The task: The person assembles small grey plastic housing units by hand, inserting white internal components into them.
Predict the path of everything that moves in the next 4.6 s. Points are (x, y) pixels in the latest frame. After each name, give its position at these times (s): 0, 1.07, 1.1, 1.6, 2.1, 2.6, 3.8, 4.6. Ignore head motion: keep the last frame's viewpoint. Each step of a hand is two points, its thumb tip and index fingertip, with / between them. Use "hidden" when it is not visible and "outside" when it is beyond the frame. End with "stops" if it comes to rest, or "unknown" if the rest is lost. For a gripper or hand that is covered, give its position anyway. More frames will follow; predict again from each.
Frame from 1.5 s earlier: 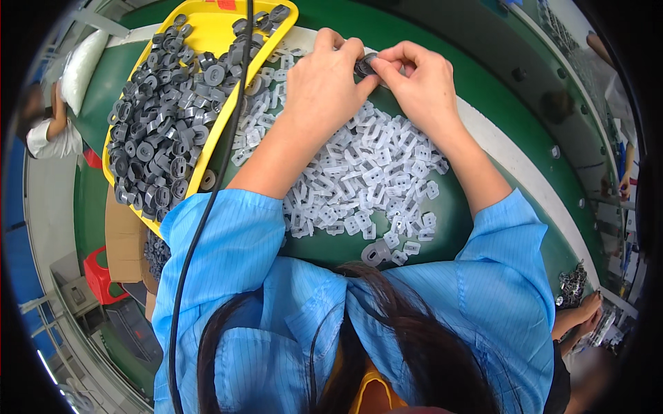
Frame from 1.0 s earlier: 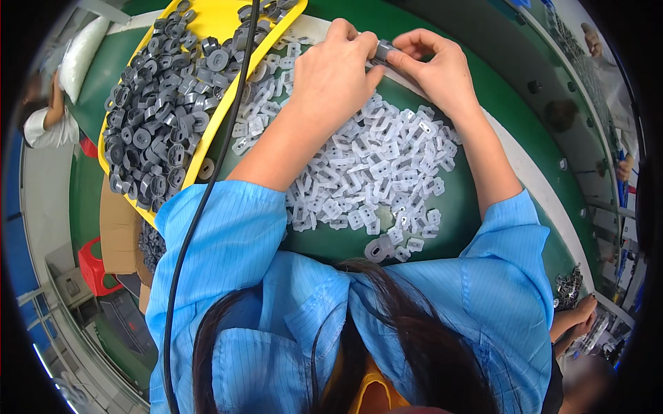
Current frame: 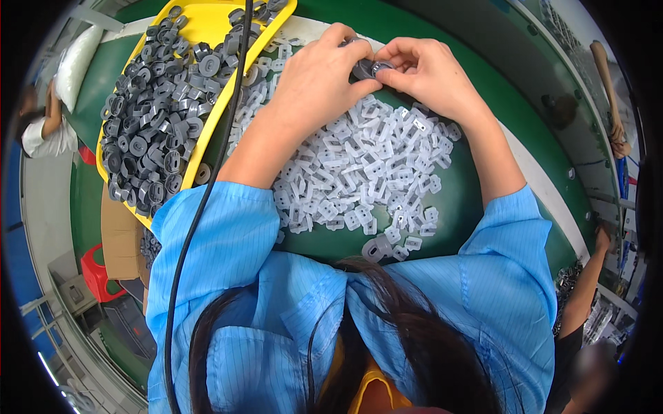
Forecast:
grey plastic housing: (379, 69) (355, 69) (354, 69) (354, 62) (357, 63) (369, 55) (416, 41) (459, 64)
grey plastic housing: hidden hidden hidden hidden hidden hidden (345, 57) (371, 53)
left hand: (370, 81)/(367, 55) (351, 74)/(359, 55) (355, 75)/(359, 56) (350, 74)/(347, 50) (356, 73)/(337, 55) (366, 72)/(359, 41) (356, 67)/(357, 41) (379, 70)/(378, 43)
right hand: (381, 73)/(382, 61) (447, 124)/(435, 100) (441, 116)/(428, 92) (394, 73)/(405, 69) (379, 74)/(390, 68) (383, 58)/(390, 56) (420, 41)/(422, 36) (393, 61)/(388, 52)

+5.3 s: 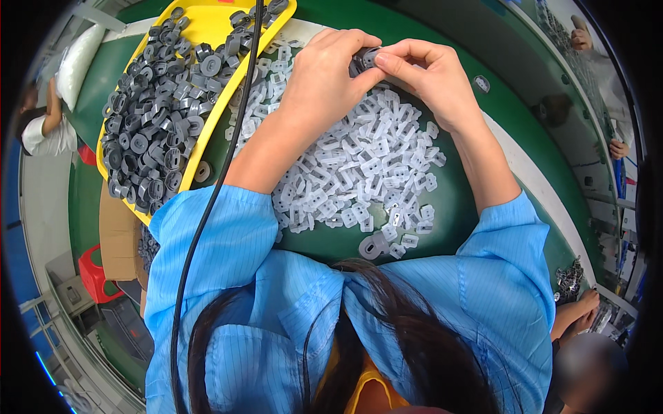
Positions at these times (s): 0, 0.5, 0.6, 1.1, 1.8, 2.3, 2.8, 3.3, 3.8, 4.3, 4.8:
grey plastic housing: (368, 59) (377, 67) (378, 70) (373, 61) (380, 73) (437, 48) (478, 71) stops
grey plastic housing: hidden (357, 70) (359, 73) (362, 74) (367, 76) (376, 55) (371, 48) (373, 22) (393, 20) (406, 36) (409, 29)
grey plastic housing: hidden hidden hidden hidden hidden (344, 60) (349, 59) (338, 49) (339, 45) (348, 48) (348, 32)
left hand: (380, 70)/(372, 46) (382, 82)/(387, 55) (379, 84)/(385, 57) (378, 66)/(371, 48) (387, 89)/(391, 62) (355, 65)/(358, 47) (359, 65)/(359, 48) (357, 54)/(350, 31) (359, 52)/(351, 31) (366, 56)/(363, 38) (351, 28)/(345, 18)
right hand: (379, 59)/(377, 57) (387, 67)/(385, 65) (383, 71)/(382, 66) (386, 59)/(388, 54) (383, 74)/(377, 68) (413, 52)/(410, 41) (395, 82)/(393, 73) (377, 39)/(372, 35) (372, 40)/(374, 39) (380, 41)/(374, 40) (389, 38)/(387, 28)

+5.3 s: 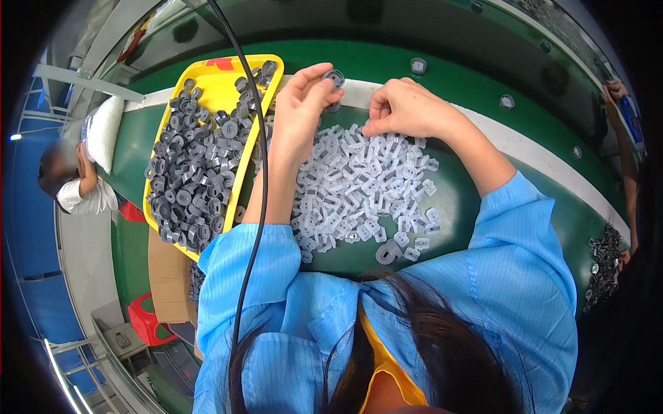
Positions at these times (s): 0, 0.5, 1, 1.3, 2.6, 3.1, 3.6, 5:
grey plastic housing: (334, 79) (328, 90) (324, 83) (330, 86) (342, 91) (340, 86) (338, 89) (331, 89)
left hand: (330, 80)/(329, 68) (340, 99)/(328, 79) (341, 88)/(330, 73) (344, 93)/(330, 76) (358, 96)/(346, 80) (354, 92)/(342, 74) (349, 99)/(340, 81) (348, 98)/(337, 78)
right hand: (371, 128)/(384, 120) (369, 116)/(376, 109) (373, 88)/(363, 82) (388, 98)/(380, 94) unknown

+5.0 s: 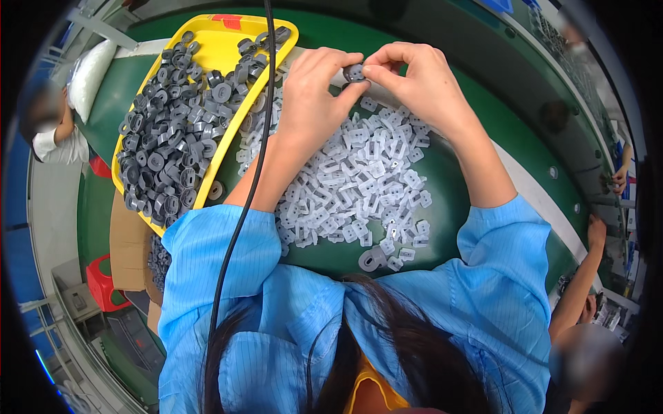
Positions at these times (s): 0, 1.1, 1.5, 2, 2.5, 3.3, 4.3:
grey plastic housing: (354, 72) (411, 52) (552, 164) stops
grey plastic housing: hidden (353, 89) (343, 83) (362, 75) (369, 84) (426, 57) (525, 129)
left hand: (364, 86)/(360, 63) (350, 91)/(358, 52) (341, 96)/(348, 70) (367, 88)/(351, 69) (375, 93)/(364, 71) (325, 105)/(322, 85) (362, 96)/(351, 83)
right hand: (373, 72)/(375, 63) (410, 53)/(412, 46) (378, 97)/(369, 88) (365, 75)/(371, 77) (372, 78)/(373, 77) (420, 63)/(421, 47) (382, 73)/(394, 75)

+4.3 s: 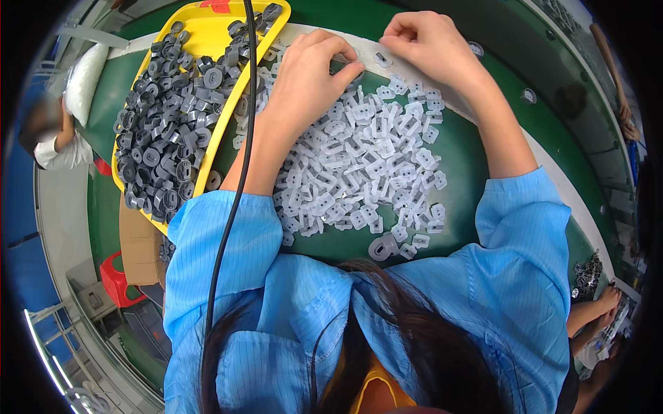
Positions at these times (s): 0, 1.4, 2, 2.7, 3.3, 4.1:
grey plastic housing: hidden (385, 59) (385, 46) (509, 86) (558, 117) (558, 117)
grey plastic housing: hidden hidden hidden (358, 52) (351, 45) (372, 51)
white plastic insert: hidden hidden hidden (445, 65) (360, 47) hidden
left hand: (362, 71)/(349, 58) (384, 70)/(380, 44) (372, 58)/(380, 26) (362, 65)/(356, 41) (368, 58)/(356, 33) (387, 75)/(387, 40)
right hand: (382, 45)/(397, 46) (387, 52)/(382, 47) (385, 38)/(376, 33) (465, 52)/(474, 52) (367, 49)/(370, 47) (386, 49)/(377, 41)

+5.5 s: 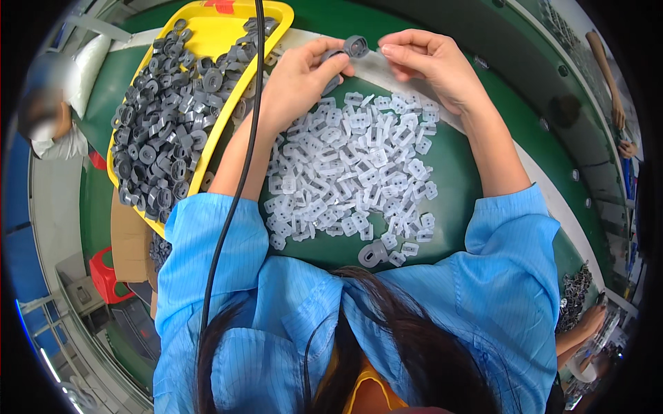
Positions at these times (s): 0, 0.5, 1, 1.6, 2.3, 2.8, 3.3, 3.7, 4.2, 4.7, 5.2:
grey plastic housing: (355, 47) (366, 42) (377, 63) (377, 49) (473, 54) (473, 54) (473, 54) (473, 54) (473, 54) (473, 54) hidden
grey plastic housing: (331, 59) (340, 57) (341, 60) (341, 47) (335, 39) (338, 48) (374, 63) (338, 45) (361, 56) (367, 61) (372, 62)
grey plastic housing: hidden hidden hidden (327, 74) (321, 74) (319, 77) (326, 74) (332, 72) (340, 70) (353, 77) (354, 73)
white plastic insert: hidden hidden hidden hidden hidden hidden (379, 86) (387, 55) (363, 54) hidden hidden
left hand: (346, 56)/(348, 49) (358, 56)/(361, 44) (357, 59)/(359, 50) (339, 37)/(343, 34) (334, 39)/(338, 36) (332, 40)/(336, 37) (357, 75)/(350, 52) (338, 46)/(343, 37) (367, 73)/(363, 41) (378, 83)/(369, 45) (379, 84)/(366, 53)
right hand: (383, 55)/(378, 50) (374, 49)/(368, 52) (377, 58)/(372, 55) (381, 54)/(377, 40) (372, 76)/(369, 72) (368, 94)/(363, 84) (389, 87)/(394, 84) (395, 56)/(394, 56) (372, 58)/(375, 55) (374, 64)/(378, 55) (372, 69)/(373, 64)

